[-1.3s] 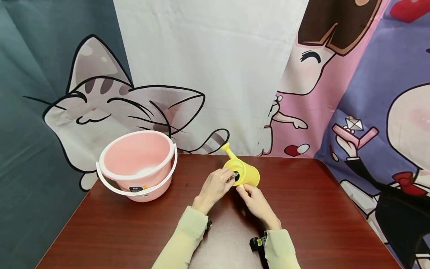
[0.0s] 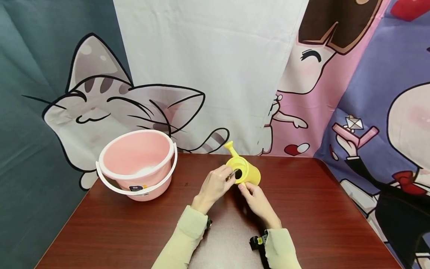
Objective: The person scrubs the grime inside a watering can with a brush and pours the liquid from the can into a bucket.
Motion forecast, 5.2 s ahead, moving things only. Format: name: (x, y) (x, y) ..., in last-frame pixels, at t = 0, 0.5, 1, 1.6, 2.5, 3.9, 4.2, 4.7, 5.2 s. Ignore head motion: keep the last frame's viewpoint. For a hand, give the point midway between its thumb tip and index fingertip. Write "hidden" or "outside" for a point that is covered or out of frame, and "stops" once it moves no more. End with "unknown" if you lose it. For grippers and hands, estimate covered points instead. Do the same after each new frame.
small gray-green brush: (232, 174) (234, 175) (233, 172) (234, 171) (230, 170) (228, 169) (227, 169) (223, 167) (217, 162)
left hand: (232, 177) (233, 178) (232, 175) (233, 176) (228, 174) (224, 172) (224, 173) (220, 172) (211, 166)

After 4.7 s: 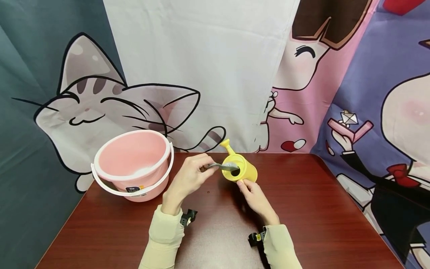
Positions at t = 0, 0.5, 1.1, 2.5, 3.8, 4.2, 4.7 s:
small gray-green brush: (220, 166) (213, 160) (199, 156) (206, 173) stops
left hand: (216, 170) (208, 165) (199, 163) (203, 186) (197, 186) (168, 182) (122, 175)
right hand: (241, 189) (241, 189) (242, 188) (242, 188) (244, 186) (246, 184) (249, 183)

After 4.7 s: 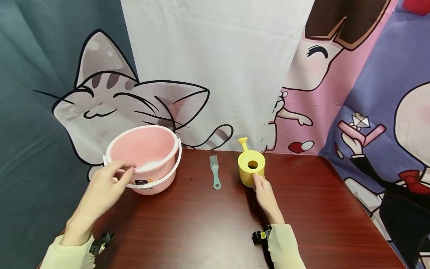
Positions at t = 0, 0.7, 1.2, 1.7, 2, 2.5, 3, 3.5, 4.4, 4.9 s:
yellow watering can: (252, 167) (255, 168) (257, 169) (256, 169) (256, 169) (258, 165) (254, 160) (247, 153) (228, 136) (217, 130)
left hand: (133, 168) (98, 150) (104, 147) (109, 147) (110, 147) (110, 148) (110, 147) (107, 149) (110, 146) (110, 146)
right hand: (255, 182) (260, 181) (261, 180) (263, 180) (265, 178) (268, 173) (266, 169) (259, 163) (239, 145) (226, 139)

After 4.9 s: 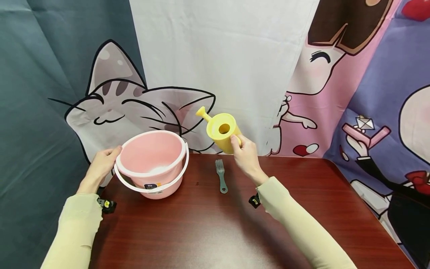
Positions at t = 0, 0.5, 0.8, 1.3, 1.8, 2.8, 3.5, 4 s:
yellow watering can: (224, 133) (208, 130) (198, 127) (184, 125) (172, 126) (165, 126) (165, 125) (164, 122)
right hand: (233, 142) (214, 141) (202, 141) (185, 140) (172, 143) (165, 146) (165, 144) (164, 142)

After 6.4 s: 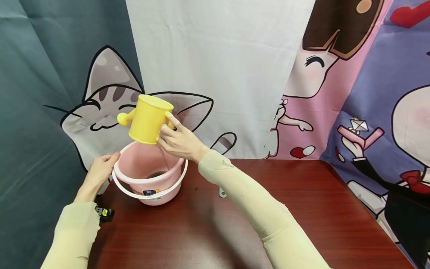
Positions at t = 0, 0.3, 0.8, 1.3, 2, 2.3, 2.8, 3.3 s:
yellow watering can: (150, 120) (147, 118) (143, 120) (140, 127) (148, 124) (147, 128) (156, 123) (168, 121)
right hand: (161, 137) (163, 132) (162, 131) (163, 130) (167, 134) (167, 136) (169, 139) (168, 144)

